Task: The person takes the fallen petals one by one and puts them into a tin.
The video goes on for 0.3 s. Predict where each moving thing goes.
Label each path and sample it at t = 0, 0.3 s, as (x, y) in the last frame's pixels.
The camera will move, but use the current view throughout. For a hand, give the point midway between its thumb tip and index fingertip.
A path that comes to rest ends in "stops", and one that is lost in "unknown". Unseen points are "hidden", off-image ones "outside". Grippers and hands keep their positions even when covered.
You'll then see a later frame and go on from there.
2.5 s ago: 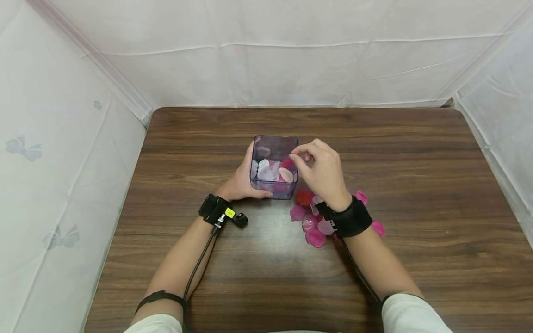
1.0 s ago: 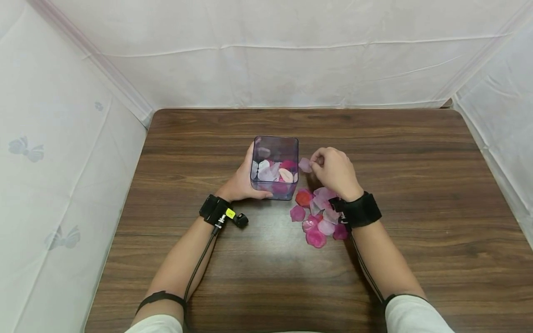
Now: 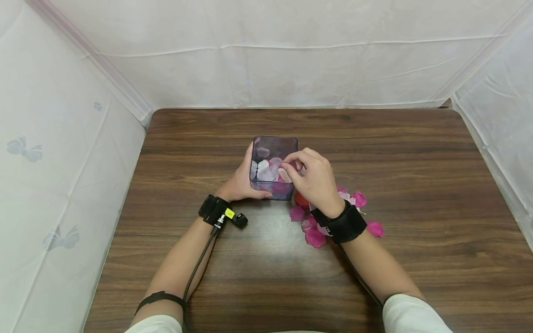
lilac petal: (276, 164) (268, 174)

